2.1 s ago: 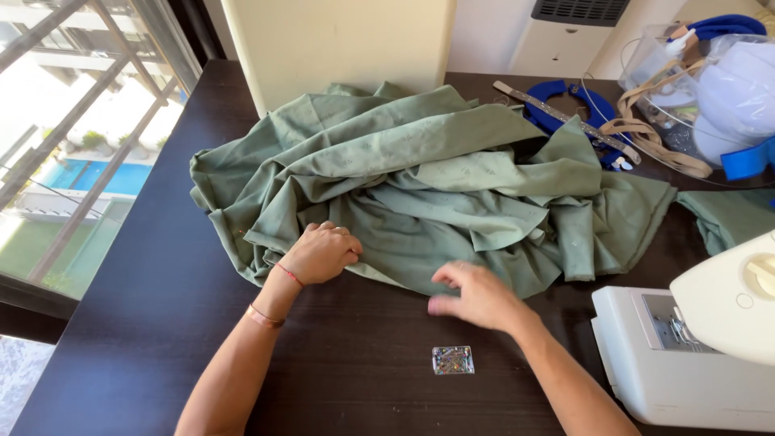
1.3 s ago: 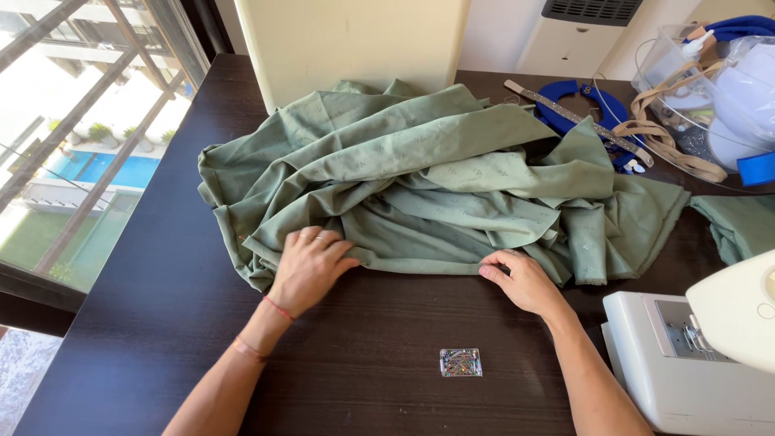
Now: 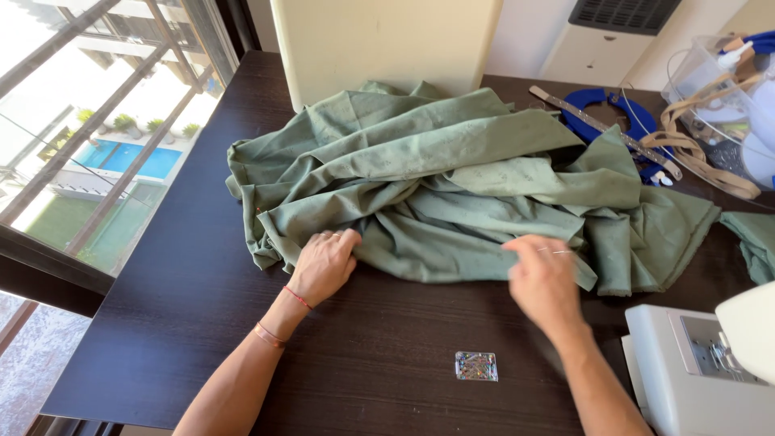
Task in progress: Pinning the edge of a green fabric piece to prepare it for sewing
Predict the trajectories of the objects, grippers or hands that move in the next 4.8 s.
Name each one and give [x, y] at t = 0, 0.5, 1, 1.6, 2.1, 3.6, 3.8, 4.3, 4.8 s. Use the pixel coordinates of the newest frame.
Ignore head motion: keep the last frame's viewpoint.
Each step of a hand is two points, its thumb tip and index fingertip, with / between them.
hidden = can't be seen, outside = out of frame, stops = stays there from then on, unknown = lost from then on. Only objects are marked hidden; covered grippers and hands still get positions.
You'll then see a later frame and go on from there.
left hand: [353, 260]/[354, 244] [331, 281]/[345, 263] [357, 288]/[354, 280] [348, 289]/[349, 275] [376, 294]/[372, 281] [368, 277]/[358, 224] [367, 266]/[331, 209] [355, 275]/[342, 242] [358, 288]/[356, 278]
right hand: [521, 261]/[505, 247] [435, 295]/[437, 286] [481, 275]/[480, 272] [463, 298]/[466, 292] [458, 301]/[469, 304] [458, 268]/[472, 232] [461, 255]/[497, 233] [462, 283]/[468, 258] [467, 281]/[465, 282]

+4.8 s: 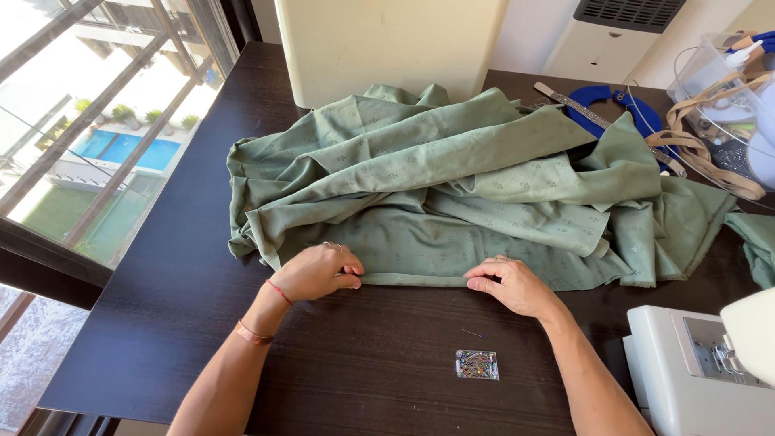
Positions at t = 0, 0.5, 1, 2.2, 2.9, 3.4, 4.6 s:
left hand: [359, 286]/[357, 276] [342, 292]/[340, 284] [341, 282]/[338, 279] [332, 279]/[324, 277] [333, 279]/[324, 278] [332, 279]/[324, 277] [324, 276]/[317, 280]

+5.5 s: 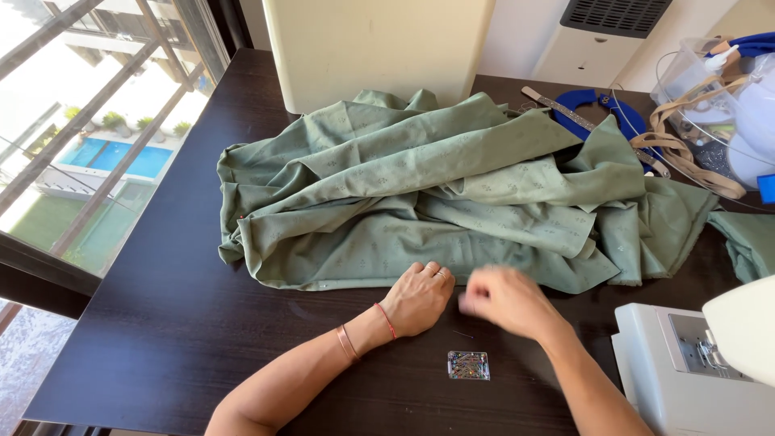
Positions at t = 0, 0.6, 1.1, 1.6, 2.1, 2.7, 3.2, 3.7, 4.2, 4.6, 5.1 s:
sewing pin: [463, 334] [457, 303] [452, 277] [447, 279] [447, 281] hidden hidden hidden hidden hidden hidden
left hand: [443, 292]/[445, 286] [439, 296]/[444, 284] [434, 301]/[439, 292] [432, 298]/[426, 298] [437, 302]/[436, 293] [392, 293]/[387, 289] [323, 269]/[320, 255] [319, 269]/[318, 260] stops
right hand: [462, 300]/[473, 299] [474, 312]/[476, 315] [460, 277]/[459, 275] [455, 281]/[459, 283] [456, 278]/[456, 279] [477, 292]/[481, 265] [499, 281]/[501, 279] [482, 300]/[489, 284] [481, 297]/[484, 287] [481, 297]/[484, 294] [485, 286]/[486, 284]

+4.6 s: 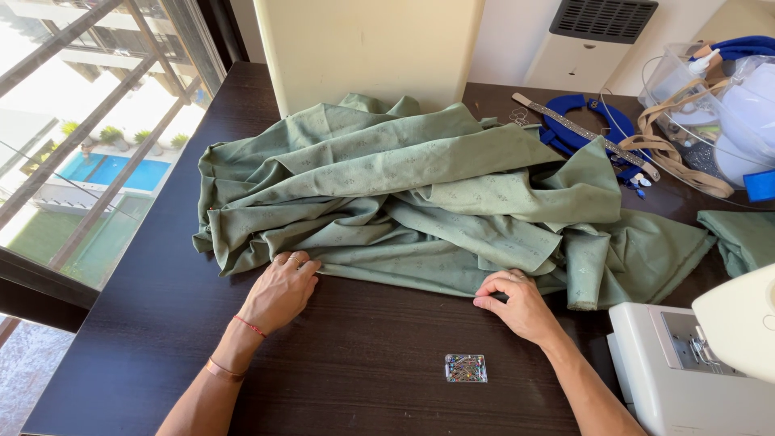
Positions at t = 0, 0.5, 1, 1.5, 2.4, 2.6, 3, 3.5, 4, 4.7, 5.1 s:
sewing pin: hidden hidden hidden hidden hidden hidden hidden [464, 350] [476, 324] [476, 339] [491, 290]
left hand: [316, 278]/[317, 267] [312, 278]/[315, 264] [312, 281]/[314, 265] [312, 281]/[314, 264] [455, 307]/[456, 299] [454, 307]/[456, 300] [453, 308]/[456, 298] [452, 307]/[455, 300] [454, 306]/[455, 302] [455, 308]/[456, 302] [453, 310]/[459, 297]
right hand: [476, 302]/[479, 299] [479, 290]/[480, 288] [481, 295]/[489, 301] [478, 297]/[487, 300] [480, 296]/[489, 282] [468, 359]/[471, 361] [460, 363]/[471, 365] [470, 352]/[476, 356] [478, 331]/[470, 322] [471, 330]/[464, 317] [494, 292]/[492, 276]

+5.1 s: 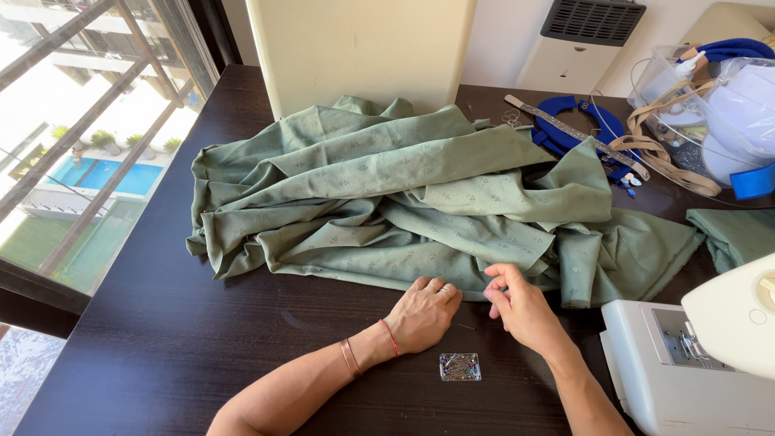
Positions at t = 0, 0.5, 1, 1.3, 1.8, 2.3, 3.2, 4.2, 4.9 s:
large green fabric piece: [430, 199] [431, 199] [430, 198] [431, 198] [430, 197] [432, 199] [432, 198] [402, 190] [393, 193]
sewing pin: [487, 291] [458, 291] [466, 295] [467, 291] [465, 296] [462, 298] [454, 295] [380, 264] hidden
left hand: [449, 310]/[455, 297] [447, 312]/[455, 299] [446, 312]/[453, 300] [447, 312]/[454, 298] [447, 310]/[454, 297] [446, 311]/[453, 298] [449, 312]/[449, 291] [362, 271]/[355, 265] [465, 212]/[466, 205]
right hand: [490, 293]/[488, 276] [461, 287]/[466, 283] [469, 290]/[466, 286] [471, 290]/[475, 281] [469, 297]/[474, 285] [461, 305]/[469, 288] [454, 300]/[456, 279] [522, 270]/[527, 264] [494, 299]/[498, 306]

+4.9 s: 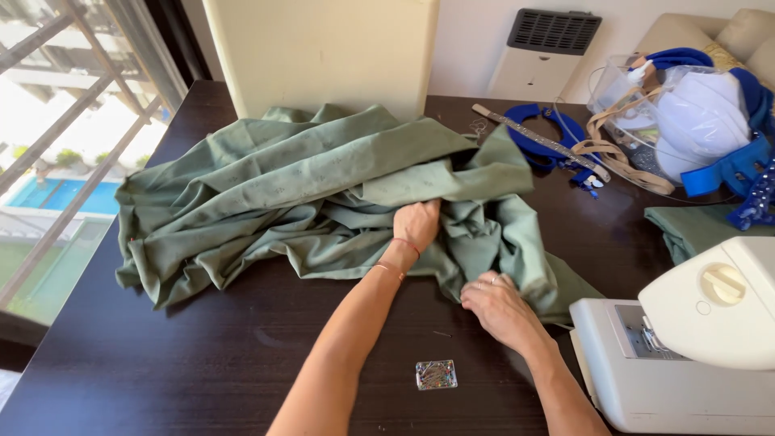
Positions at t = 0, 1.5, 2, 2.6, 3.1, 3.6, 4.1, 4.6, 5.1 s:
left hand: [434, 218]/[435, 211] [340, 296]/[334, 290] [340, 306]/[335, 299] [337, 307]/[331, 307] [334, 306]/[330, 307] [332, 307]/[331, 307] [335, 298]/[324, 301] [334, 298]/[321, 302] [322, 293]/[307, 296]
right hand: [462, 302]/[467, 309] [463, 303]/[461, 298] [458, 321]/[461, 310] [464, 319]/[463, 320] [464, 327]/[462, 318] [462, 330]/[462, 324] [469, 311]/[473, 322] [464, 307]/[475, 317] [448, 294]/[461, 301]

